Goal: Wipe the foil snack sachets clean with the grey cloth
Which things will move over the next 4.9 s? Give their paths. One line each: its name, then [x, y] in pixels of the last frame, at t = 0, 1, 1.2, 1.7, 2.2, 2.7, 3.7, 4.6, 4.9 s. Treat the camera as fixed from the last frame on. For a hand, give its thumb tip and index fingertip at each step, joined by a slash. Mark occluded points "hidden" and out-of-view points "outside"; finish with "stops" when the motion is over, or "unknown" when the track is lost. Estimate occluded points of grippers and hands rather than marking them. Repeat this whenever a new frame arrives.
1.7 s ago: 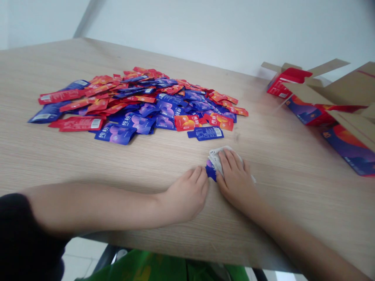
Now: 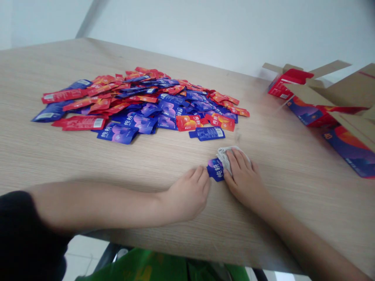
grey cloth: [232, 159] [231, 159] [230, 159] [225, 160] [218, 162] [234, 159] [234, 160] [232, 159] [218, 161]
right hand: [226, 169]/[227, 153] [224, 170]/[226, 153] [223, 170]/[225, 154] [220, 174]/[220, 155] [214, 176]/[212, 158] [228, 170]/[230, 152] [227, 170]/[233, 153] [226, 170]/[228, 153] [214, 177]/[212, 159]

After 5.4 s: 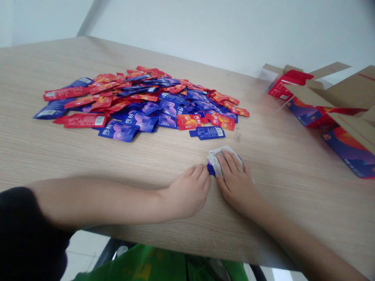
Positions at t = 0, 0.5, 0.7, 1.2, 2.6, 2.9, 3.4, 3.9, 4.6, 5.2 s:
grey cloth: [223, 160] [221, 159] [217, 160] [229, 157] [216, 160] [229, 157] [220, 160] [232, 157] [221, 161] [218, 160]
right hand: [219, 173]/[218, 156] [216, 174]/[214, 157] [213, 177]/[209, 160] [225, 168]/[225, 152] [212, 178]/[208, 159] [224, 169]/[224, 153] [215, 175]/[214, 157] [226, 167]/[226, 151] [218, 178]/[215, 159] [215, 179]/[210, 161]

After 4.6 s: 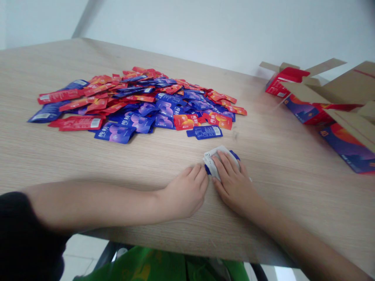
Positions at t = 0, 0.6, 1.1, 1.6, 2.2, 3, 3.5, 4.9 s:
grey cloth: [219, 160] [216, 160] [226, 156] [221, 158] [226, 157] [227, 156] [215, 160] [218, 160]
right hand: [216, 177]/[213, 158] [213, 179]/[208, 160] [221, 168]/[220, 151] [217, 174]/[214, 156] [221, 169]/[220, 152] [221, 168]/[220, 152] [210, 179]/[207, 160] [213, 176]/[212, 157]

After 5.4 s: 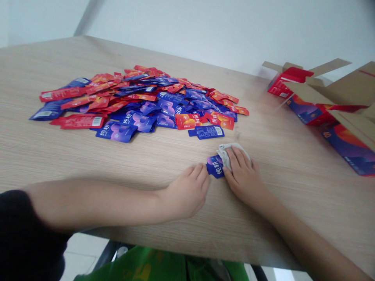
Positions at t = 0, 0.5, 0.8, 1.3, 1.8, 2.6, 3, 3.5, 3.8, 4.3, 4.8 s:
grey cloth: [232, 156] [218, 161] [232, 156] [217, 161] [230, 157] [231, 157] [218, 160] [230, 156] [217, 160] [233, 156] [218, 160]
right hand: [225, 167]/[227, 151] [214, 179]/[210, 160] [225, 167]/[227, 151] [213, 180]/[210, 161] [223, 169]/[225, 152] [224, 168]/[226, 150] [214, 181]/[211, 161] [223, 168]/[225, 150] [212, 179]/[212, 158] [224, 167]/[228, 150] [213, 179]/[211, 159]

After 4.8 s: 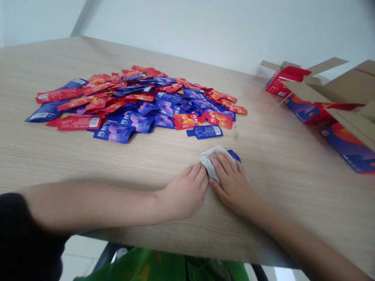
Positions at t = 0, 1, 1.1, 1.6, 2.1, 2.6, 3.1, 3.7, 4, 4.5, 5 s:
grey cloth: [216, 160] [229, 156] [229, 156] [225, 158] [216, 160] [221, 159] [228, 157] [229, 158] [216, 162] stops
right hand: [212, 179]/[210, 159] [224, 169]/[224, 151] [223, 169]/[224, 151] [219, 173]/[220, 154] [211, 180]/[210, 160] [213, 177]/[216, 156] [218, 169]/[223, 151] [217, 170]/[224, 151] [210, 181]/[211, 159] [210, 180]/[208, 160] [209, 181]/[208, 161]

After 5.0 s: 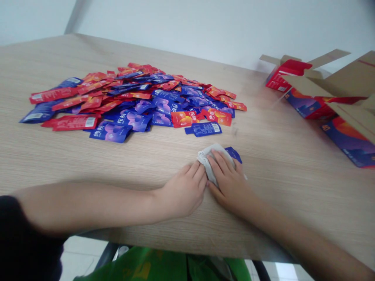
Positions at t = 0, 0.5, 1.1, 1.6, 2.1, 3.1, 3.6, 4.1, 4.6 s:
grey cloth: [214, 159] [217, 158] [214, 159] [214, 159] [218, 158] [227, 155] [228, 153] [226, 154] [222, 157]
right hand: [208, 179]/[207, 159] [209, 176]/[210, 156] [208, 180]/[206, 159] [208, 178]/[207, 158] [210, 175]/[211, 155] [218, 168]/[221, 149] [219, 167]/[222, 148] [218, 169]/[219, 150] [215, 173]/[214, 153]

